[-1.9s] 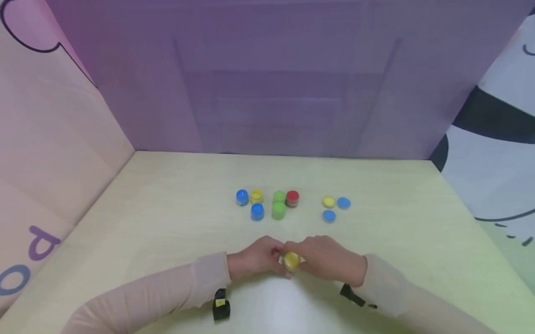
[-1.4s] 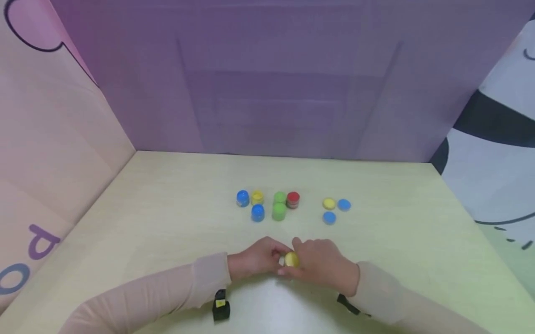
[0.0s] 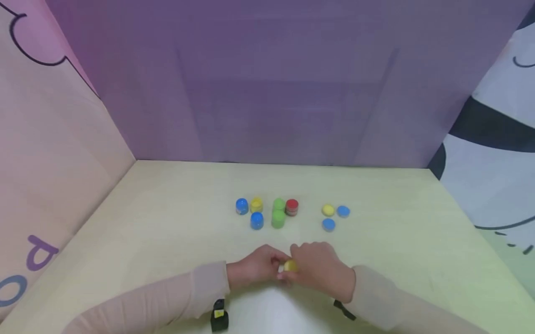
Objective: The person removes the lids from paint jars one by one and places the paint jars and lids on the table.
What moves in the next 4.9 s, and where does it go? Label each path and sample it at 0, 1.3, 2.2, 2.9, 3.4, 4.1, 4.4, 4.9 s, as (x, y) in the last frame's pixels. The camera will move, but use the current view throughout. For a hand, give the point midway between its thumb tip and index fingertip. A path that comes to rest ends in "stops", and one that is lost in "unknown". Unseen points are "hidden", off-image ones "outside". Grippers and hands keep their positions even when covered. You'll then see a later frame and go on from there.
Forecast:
yellow paint jar: (283, 269) (283, 269) (284, 269) (289, 272) (290, 266) (259, 246) (247, 234) (240, 222)
yellow jar lid: (291, 266) (290, 266) (291, 268) (293, 265) (312, 254) (338, 232) (343, 227) (343, 226)
left hand: (292, 270) (294, 272) (297, 272) (296, 273) (294, 270) (264, 248) (252, 237) (243, 224)
right hand: (289, 271) (290, 272) (295, 272) (297, 270) (313, 256) (339, 233) (343, 228) (344, 228)

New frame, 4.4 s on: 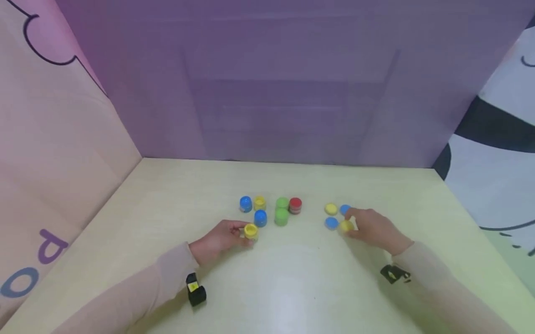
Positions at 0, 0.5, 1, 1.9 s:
yellow paint jar: (251, 232) (244, 220) stops
left hand: (255, 234) (247, 221) stops
right hand: (346, 227) (347, 227) (341, 223) (296, 205)

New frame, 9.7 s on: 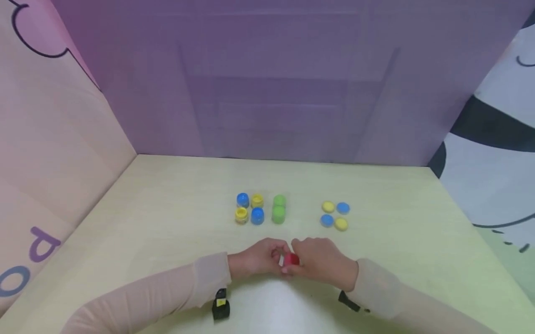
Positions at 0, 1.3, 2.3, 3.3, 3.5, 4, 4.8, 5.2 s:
red jar lid: (291, 260) (292, 259) (292, 260) (292, 260) (292, 260) (292, 260) (306, 244) (317, 238)
right hand: (293, 266) (291, 265) (293, 266) (294, 266) (292, 268) (294, 266) (307, 246) (319, 240)

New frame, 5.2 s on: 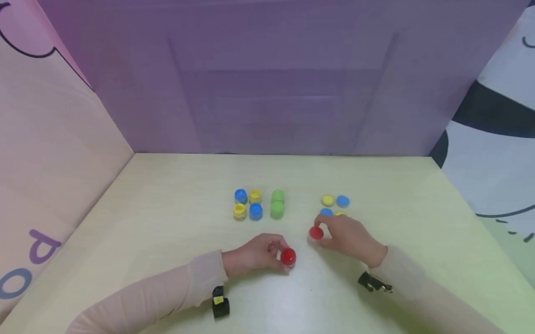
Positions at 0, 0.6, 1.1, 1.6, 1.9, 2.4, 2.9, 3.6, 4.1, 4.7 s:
red paint jar: (288, 257) (269, 238) (263, 233) (258, 230) stops
red jar lid: (316, 233) (326, 229) stops
green paint jar: (277, 212) (277, 212) (277, 212) (277, 212) (277, 212) (277, 212) (276, 213) (276, 211) (285, 221) (291, 254)
green jar lid: (277, 207) (277, 207) (277, 207) (277, 207) (277, 207) (277, 207) (277, 207) (277, 206) (286, 216) (293, 246)
left hand: (291, 261) (273, 242) (267, 236) (262, 232) (261, 231) (261, 230) (261, 231) (260, 224) (271, 228) (288, 250)
right hand: (318, 235) (326, 231) (327, 231) (328, 232) (321, 227) (291, 220) (280, 215) (280, 212) (287, 220) (295, 250)

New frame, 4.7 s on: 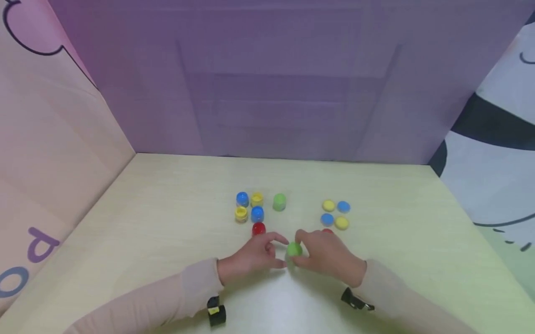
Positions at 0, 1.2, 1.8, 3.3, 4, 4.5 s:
green paint jar: (293, 257) (293, 265) stops
green jar lid: (294, 250) (298, 262) stops
left hand: (289, 253) (300, 268) stops
right hand: (296, 253) (300, 268) stops

